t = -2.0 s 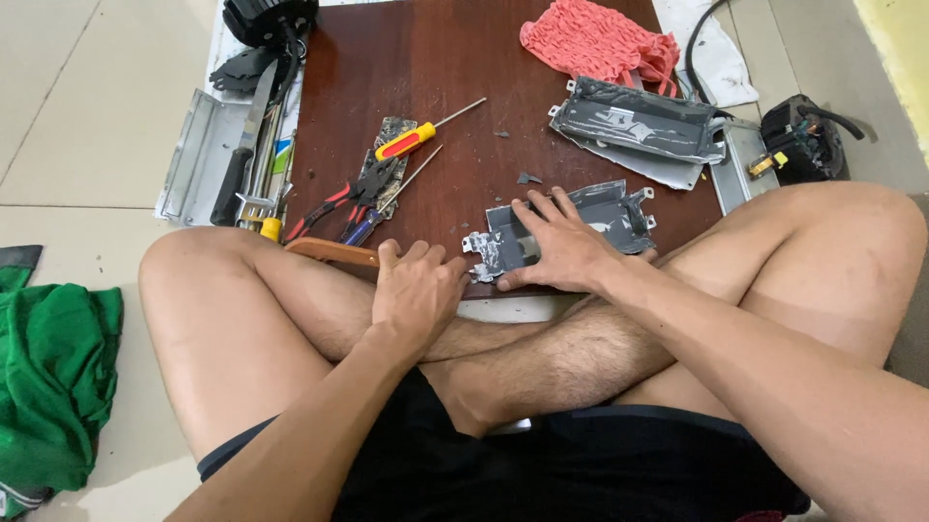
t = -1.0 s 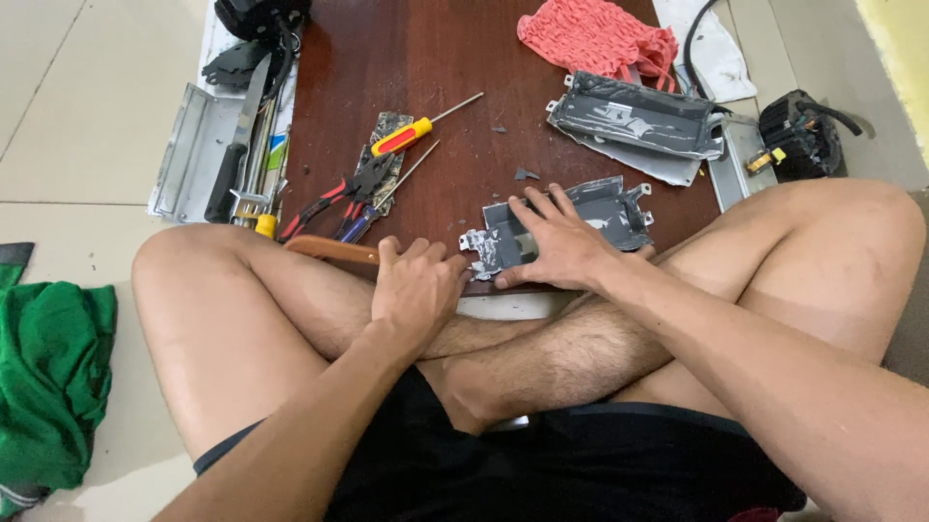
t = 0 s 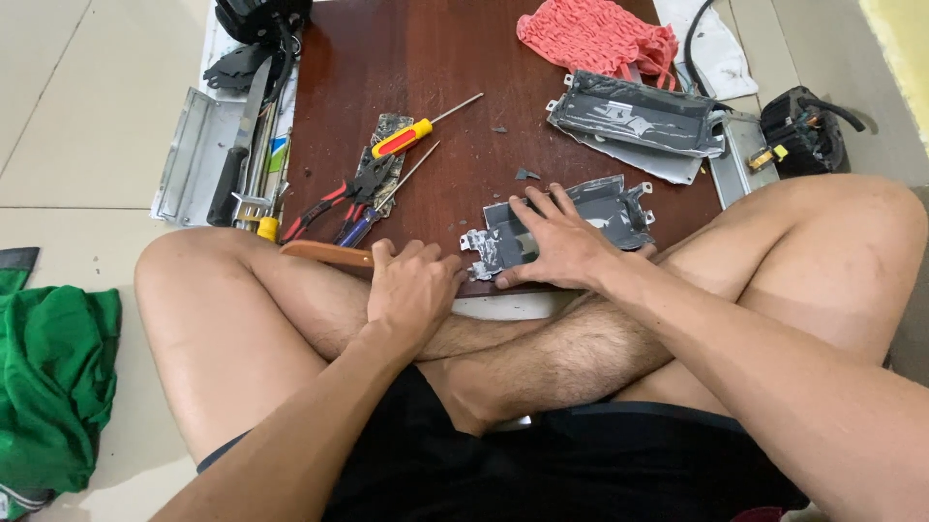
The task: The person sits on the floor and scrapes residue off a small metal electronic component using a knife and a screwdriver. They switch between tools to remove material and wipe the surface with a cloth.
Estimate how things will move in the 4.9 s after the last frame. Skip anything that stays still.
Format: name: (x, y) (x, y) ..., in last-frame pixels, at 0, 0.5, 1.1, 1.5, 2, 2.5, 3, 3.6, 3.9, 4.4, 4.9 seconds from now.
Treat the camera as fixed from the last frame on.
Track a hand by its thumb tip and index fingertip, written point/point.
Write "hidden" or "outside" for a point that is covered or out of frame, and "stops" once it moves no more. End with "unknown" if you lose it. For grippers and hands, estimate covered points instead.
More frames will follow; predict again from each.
wooden-handled knife: (360, 258) (361, 257) (362, 255) (363, 253) (359, 259) (362, 254) (363, 258) (357, 254) (364, 252) (358, 251) (458, 193)
left hand: (460, 274)/(449, 275) (462, 272)/(451, 274) (457, 264)/(450, 272) (450, 265)/(448, 274) (448, 264)/(444, 273) (454, 262)/(448, 269) (454, 263)/(448, 271) (452, 260)/(445, 269) (457, 268)/(450, 275) (439, 249)/(441, 249) (445, 208)/(441, 202)
right hand: (493, 288)/(514, 202) (491, 287)/(513, 201) (493, 286)/(516, 201) (496, 285)/(515, 201) (494, 285)/(513, 200) (495, 286)/(515, 200) (492, 284)/(514, 199) (492, 284)/(515, 198) (494, 286)/(515, 198) (487, 275)/(517, 189) (533, 236)/(545, 195)

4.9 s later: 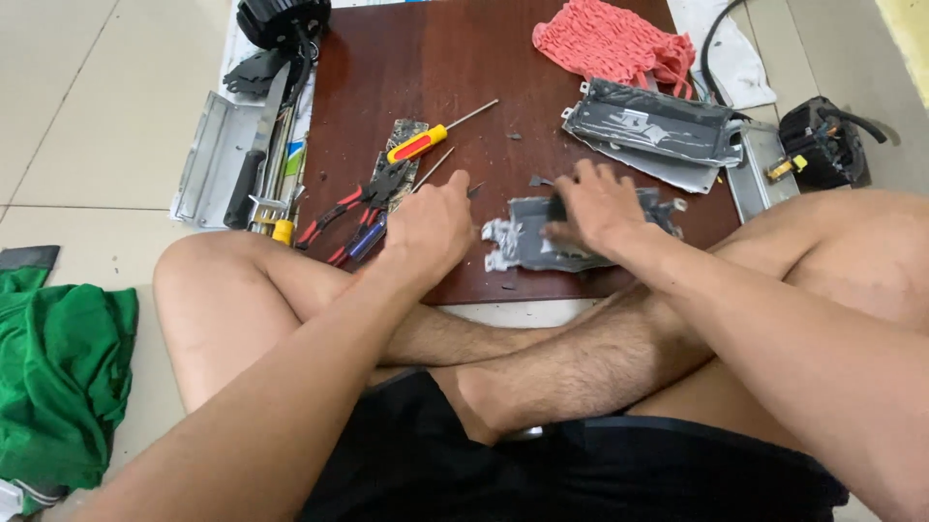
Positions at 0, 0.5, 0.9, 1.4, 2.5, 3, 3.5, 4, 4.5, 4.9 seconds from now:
wooden-handled knife: (473, 190) (487, 300) (493, 296) (504, 300) (500, 301) (487, 304) (498, 307) (495, 305) (499, 305) (505, 305)
gray metal casing with residue: (581, 232) (598, 211) stops
left hand: (460, 205)/(456, 199) (499, 238)/(510, 249) (498, 233)/(510, 237) (498, 234)/(512, 245) (494, 236)/(507, 249) (487, 230)/(501, 245) (494, 237)/(508, 251) (487, 233)/(502, 247) (495, 234)/(509, 249) (496, 234)/(511, 251)
right hand: (547, 235)/(559, 195) (531, 244)/(568, 180) (531, 249)/(565, 176) (532, 250)/(565, 180) stops

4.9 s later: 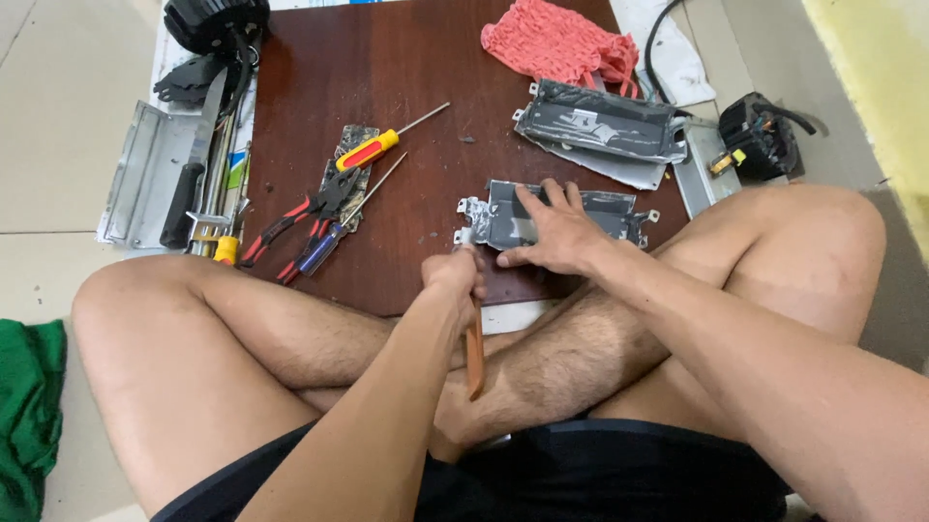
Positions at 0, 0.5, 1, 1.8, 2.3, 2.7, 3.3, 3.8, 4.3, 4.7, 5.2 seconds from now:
wooden-handled knife: (475, 319) (462, 317) (445, 301) (401, 203) (392, 272) (387, 292) (409, 314) (423, 268) (379, 315) (390, 317) (371, 285)
gray metal casing with residue: (556, 218) (557, 218) (569, 234) (569, 234) (569, 234) (568, 219) (584, 227) (583, 230) (568, 233) stops
pink ruffled cloth: (557, 43) (557, 43) (557, 43) outside (363, 214) (368, 228) stops
left hand: (462, 246)/(478, 264) (462, 247)/(475, 260) (461, 257)/(477, 270) (449, 200)/(454, 222) (351, 198)/(332, 230) (386, 237)/(395, 259) (494, 223)/(491, 245) (466, 254)/(470, 266) (469, 265)/(463, 274) (469, 273)/(461, 285) (463, 271)/(464, 273)
right hand: (497, 265)/(521, 190) (497, 264)/(524, 189) (551, 82)/(563, 89) outside (443, 208)/(481, 164) (510, 260)/(522, 187) (545, 282)/(530, 193) (536, 281)/(526, 197) (514, 289)/(512, 205) stops

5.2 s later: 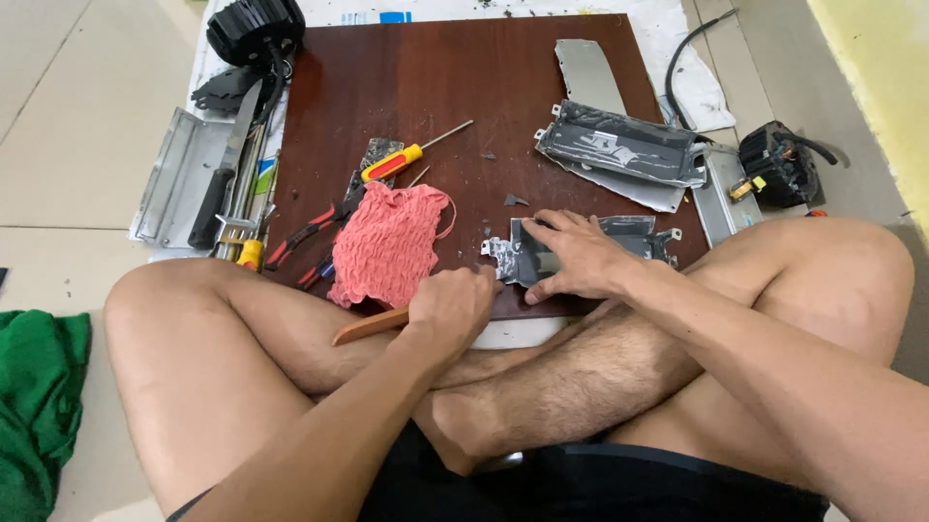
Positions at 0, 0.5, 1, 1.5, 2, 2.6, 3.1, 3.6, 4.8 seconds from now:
wooden-handled knife: (396, 319) (401, 303) (406, 288) stops
gray metal casing with residue: (581, 251) (587, 240) (595, 241) stops
pink ruffled cloth: (390, 242) (390, 242) (377, 221) (288, 194) (297, 225) stops
blue-handled screwdriver: (327, 270) (327, 270) (327, 270) (327, 270) (380, 222) (387, 222) (472, 297) (489, 301) (511, 308)
left hand: (475, 289)/(475, 292) (414, 243)/(413, 249) (365, 231)/(360, 205) (324, 186)/(287, 156) (348, 252)/(350, 256) (384, 244)/(380, 262) (462, 316)/(470, 309) (471, 332)/(483, 335) (508, 360)/(503, 335)
right hand: (523, 305)/(524, 222) (519, 283)/(531, 227) (528, 272)/(515, 258) (523, 274)/(520, 256) (510, 271)/(544, 208) (518, 275)/(545, 211) (524, 278)/(546, 204) (531, 281)/(541, 207) (521, 286)/(540, 206)

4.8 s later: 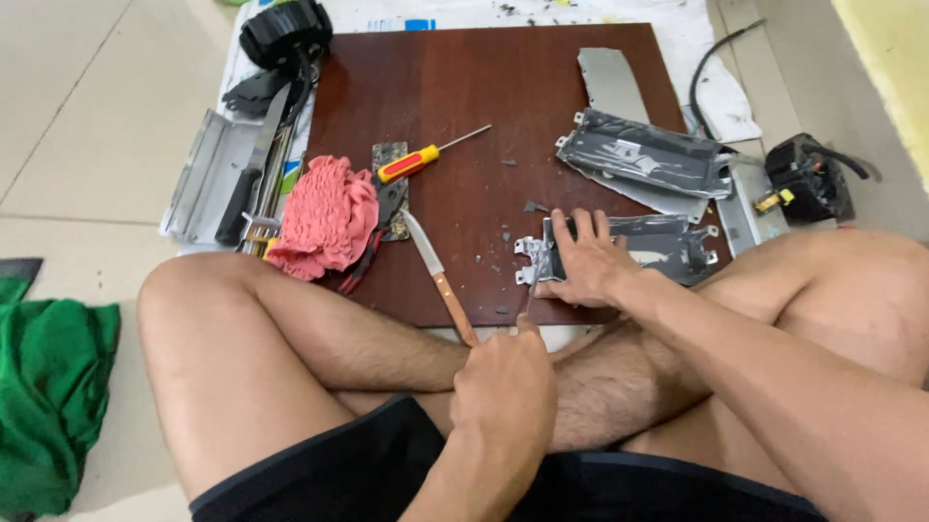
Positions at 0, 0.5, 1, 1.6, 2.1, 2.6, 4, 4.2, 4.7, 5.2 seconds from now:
gray metal casing with residue: (617, 251) (621, 248) (626, 252) (631, 250) (638, 251) (630, 248) (631, 254) (623, 249) (626, 252) (631, 252)
blue-handled screwdriver: (528, 307) (529, 303) (543, 289) (529, 295) (547, 295) (551, 289) (553, 287) (548, 285) (555, 284) (541, 286)
left hand: (523, 360)/(519, 336) (524, 354)/(520, 335) (542, 349)/(535, 313) (513, 326)/(519, 321) (532, 346)/(534, 323) (553, 327)/(540, 314) (565, 341)/(553, 299) (551, 337)/(534, 293) (557, 332)/(544, 292) (542, 340)/(538, 291)
right hand: (538, 291)/(559, 212) (541, 285)/(565, 207) (539, 277)/(574, 209) (543, 279)/(575, 210) (549, 283)/(583, 210) (547, 277)/(578, 207) (562, 289)/(575, 215) (549, 287)/(564, 212) (554, 291)/(566, 214) (570, 299)/(585, 218)

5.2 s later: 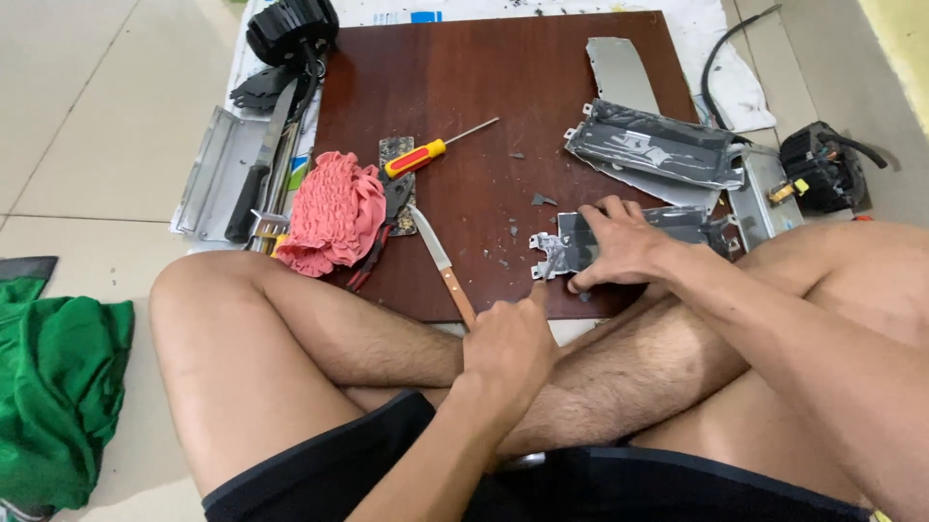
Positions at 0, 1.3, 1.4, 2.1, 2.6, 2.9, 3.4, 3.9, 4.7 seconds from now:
left hand: (544, 334)/(539, 286) (546, 314)/(551, 291) (533, 315)/(537, 292) (571, 324)/(546, 292) (548, 319)/(537, 295) (553, 313)/(540, 284) (561, 316)/(543, 284) (546, 340)/(525, 298) (548, 295)/(545, 287)
right hand: (572, 293)/(587, 211) (567, 295)/(570, 218) (566, 293)/(572, 215) (563, 290)/(571, 217) (565, 287)/(574, 212) (564, 289)/(573, 211) (570, 285)/(580, 213) (571, 286)/(583, 208) (569, 257)/(571, 204)

